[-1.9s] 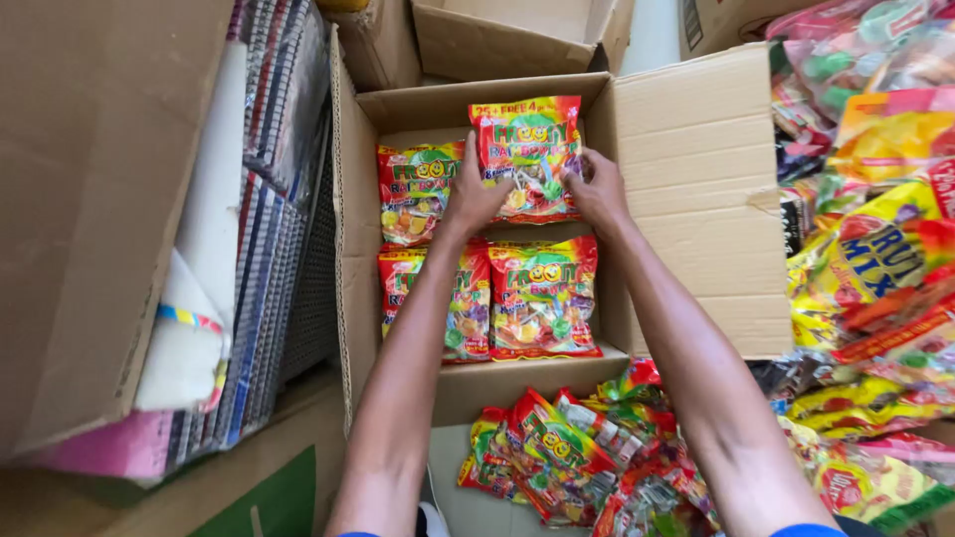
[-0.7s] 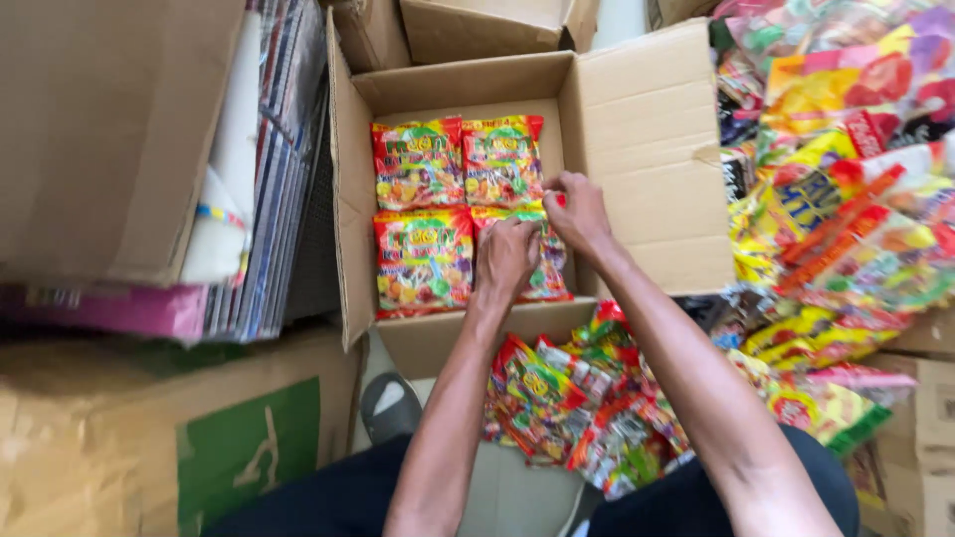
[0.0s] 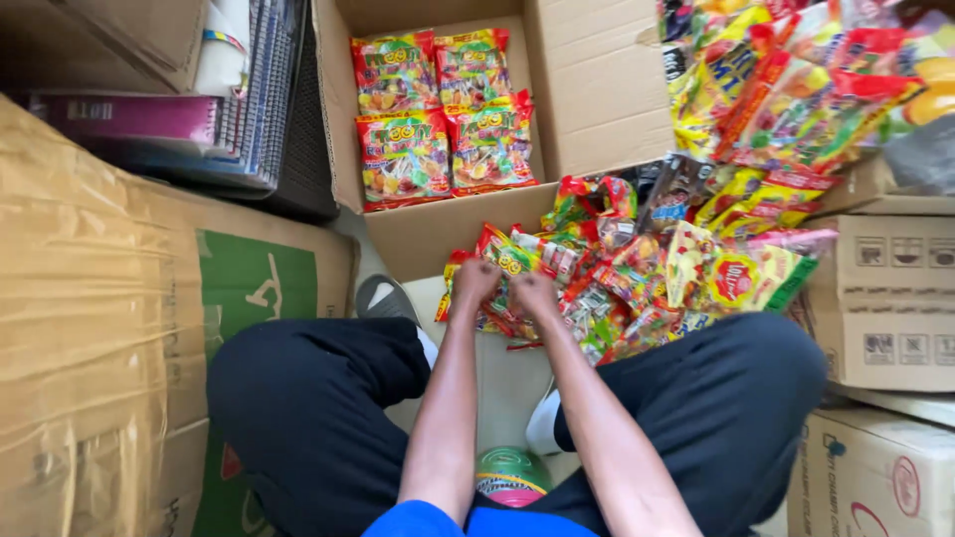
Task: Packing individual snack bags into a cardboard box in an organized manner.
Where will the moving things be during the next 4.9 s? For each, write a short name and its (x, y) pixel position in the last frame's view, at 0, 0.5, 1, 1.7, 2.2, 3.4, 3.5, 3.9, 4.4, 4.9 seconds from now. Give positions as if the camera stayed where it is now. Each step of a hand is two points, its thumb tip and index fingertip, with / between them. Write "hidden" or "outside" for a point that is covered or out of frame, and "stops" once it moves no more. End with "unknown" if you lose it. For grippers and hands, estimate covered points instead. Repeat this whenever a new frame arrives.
red and yellow Frooty candy bag: (509, 270) (521, 278) (523, 298) (526, 289) (522, 297) (523, 301) stops
left hand: (497, 269)/(493, 277) (499, 287)/(488, 289) (506, 302)/(477, 272) (508, 295)/(511, 279) (510, 301)/(510, 286) (508, 304)/(513, 289) (508, 305)/(510, 291) (507, 298)/(506, 291) (503, 281)/(506, 287) (512, 301)/(512, 289)
right hand: (513, 279)/(512, 292) (519, 306)/(526, 312) (519, 316)/(530, 313) (524, 303)/(525, 287) (532, 295)/(528, 285) (534, 286)/(527, 280) (536, 287)/(526, 282) (529, 300)/(529, 283) (524, 293)/(527, 283) (528, 292)/(531, 284)

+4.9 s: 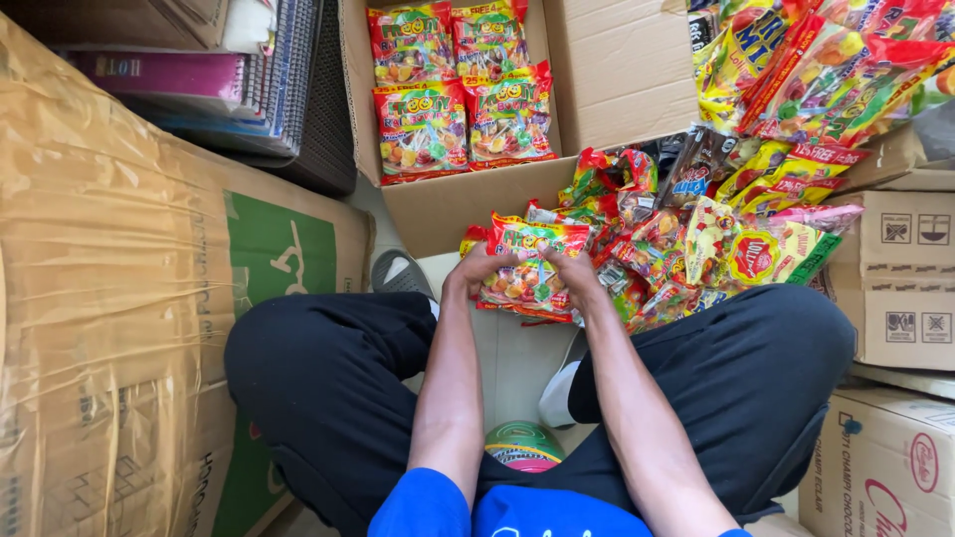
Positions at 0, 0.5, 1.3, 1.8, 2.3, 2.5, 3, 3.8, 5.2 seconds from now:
red and yellow Frooty candy bag: (533, 265) (530, 263) (542, 244) (545, 240) (545, 233) (545, 235) (536, 248) stops
left hand: (522, 258)/(522, 247) (520, 248)/(519, 245) (517, 246)/(520, 244) (515, 240)/(520, 239) (508, 237)/(516, 236) (510, 243)/(516, 235) (514, 239)/(523, 231) (507, 236)/(510, 239) (511, 239)/(501, 248)
right hand: (538, 249)/(542, 242) (537, 255)/(540, 246) (539, 258)/(542, 238) (543, 253)/(549, 235) (556, 241)/(551, 233) (555, 242)/(548, 235) (553, 254)/(547, 237) stops

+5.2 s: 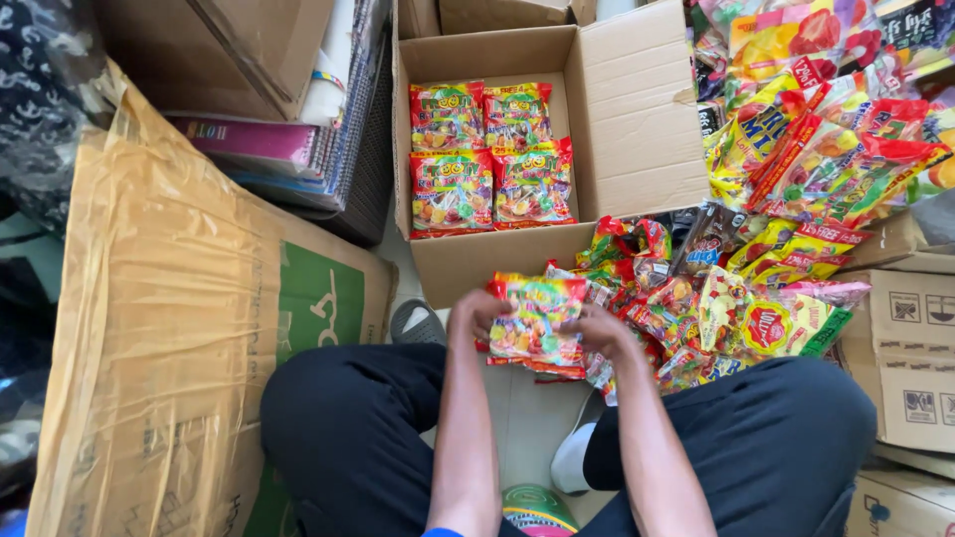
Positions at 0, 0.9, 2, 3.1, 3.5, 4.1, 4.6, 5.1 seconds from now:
red and yellow Frooty candy bag: (537, 321) (531, 50) (518, 73) (517, 126) stops
red and yellow Frooty candy bag: (500, 354) (500, 354) (500, 354) (518, 330) (522, 339) (510, 347) (513, 344) (532, 319)
left hand: (513, 308)/(503, 317) (505, 73)/(496, 62) (514, 130)/(509, 113) (511, 335)/(479, 327) (513, 344)/(495, 342) (505, 335)/(490, 329) (501, 326)/(504, 328) (505, 312)/(511, 301)
right hand: (556, 325)/(559, 319) (561, 62)/(564, 52) (548, 116)/(551, 97) (553, 329)/(566, 325) (541, 337)/(554, 329) (527, 349)/(533, 324) (522, 361)/(526, 327) (537, 327)/(547, 317)

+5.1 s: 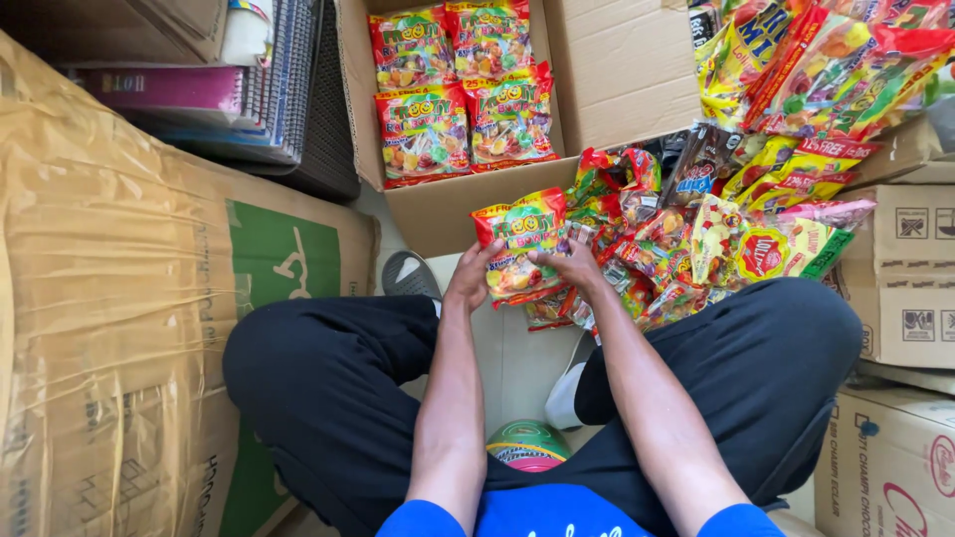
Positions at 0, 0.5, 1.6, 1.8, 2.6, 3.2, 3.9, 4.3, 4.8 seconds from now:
red and yellow Frooty candy bag: (524, 246) (526, 246) (525, 238) (530, 197) outside outside (419, 14) stops
red and yellow Frooty candy bag: (582, 236) (582, 236) (582, 236) (582, 236) (582, 236) (582, 236) (582, 236) (582, 236) (553, 223)
left hand: (498, 242)/(504, 231) (498, 240)/(505, 230) (504, 224)/(500, 216) (511, 177)/(509, 164) outside (444, 27)/(421, 13) (459, 66)/(436, 40) (510, 134)/(501, 114) (558, 250)/(559, 259)
right hand: (531, 256)/(542, 246) (533, 254)/(541, 248) (548, 246)/(544, 236) (559, 207)/(552, 187) (466, 0)/outside (483, 26)/outside (493, 45)/(486, 22) (523, 112)/(521, 101) (573, 202)/(568, 178)

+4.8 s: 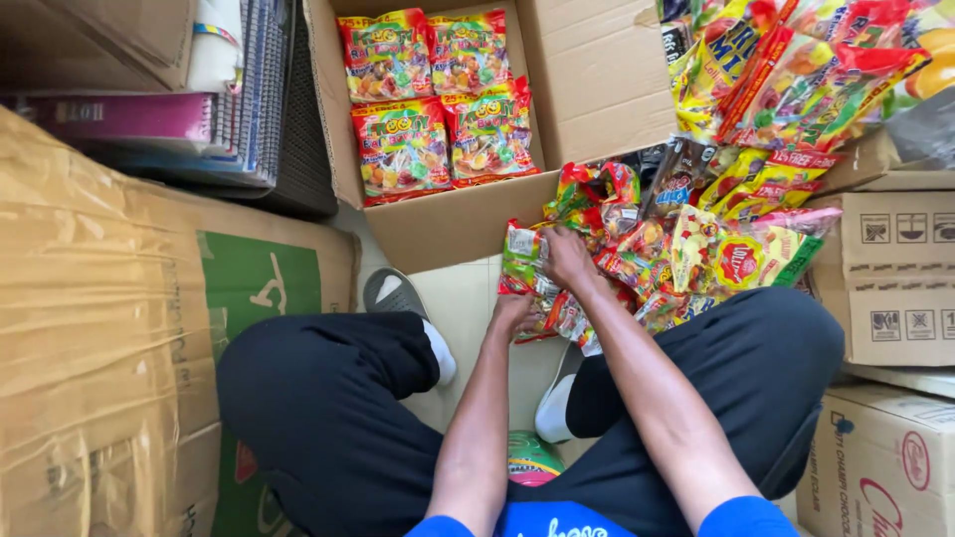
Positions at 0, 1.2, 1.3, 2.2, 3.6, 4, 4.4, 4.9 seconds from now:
red and yellow Frooty candy bag: (527, 265) (525, 288) (529, 287) (533, 287) (522, 265) (539, 303) (528, 258) (535, 252)
left hand: (533, 291)/(534, 299) (471, 279)/(513, 295) (478, 274)/(518, 290) (520, 284)/(525, 271) (427, 260)/(496, 250) (512, 278)/(527, 278) (512, 256)/(518, 245) (527, 262)/(522, 241)
right hand: (546, 253)/(540, 229) (560, 269)/(545, 271) (560, 267)/(549, 271) (533, 278)/(532, 263) (563, 264)/(544, 241) (561, 269)/(541, 242) (543, 269)/(537, 261) (550, 265)/(541, 251)

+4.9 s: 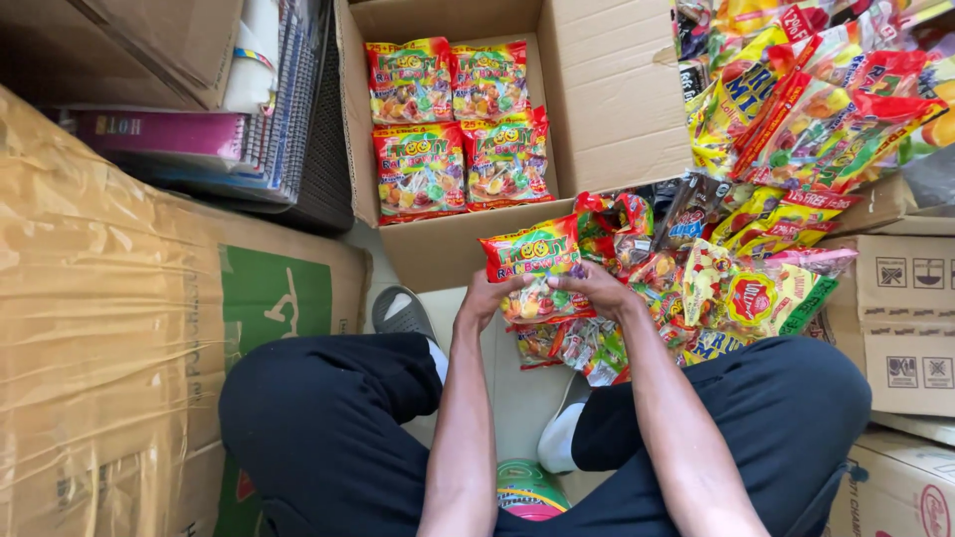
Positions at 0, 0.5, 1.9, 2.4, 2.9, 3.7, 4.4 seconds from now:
red and yellow Frooty candy bag: (537, 272) (529, 262) (491, 55) (490, 54) (484, 99) stops
red and yellow Frooty candy bag: (594, 348) (594, 348) (594, 348) (594, 348) (594, 348) (575, 340) (574, 334)
left hand: (529, 280)/(525, 260) (521, 272)/(517, 250) (462, 89)/(460, 65) (470, 93)/(471, 78) (503, 148)/(493, 136) (566, 325)/(547, 322) (554, 337)/(555, 329)
right hand: (552, 283)/(544, 270) (545, 275)/(541, 260) (524, 95)/(519, 53) (516, 92)/(521, 72) (527, 145)/(530, 123) (581, 308)/(585, 305) (598, 309)/(584, 290)

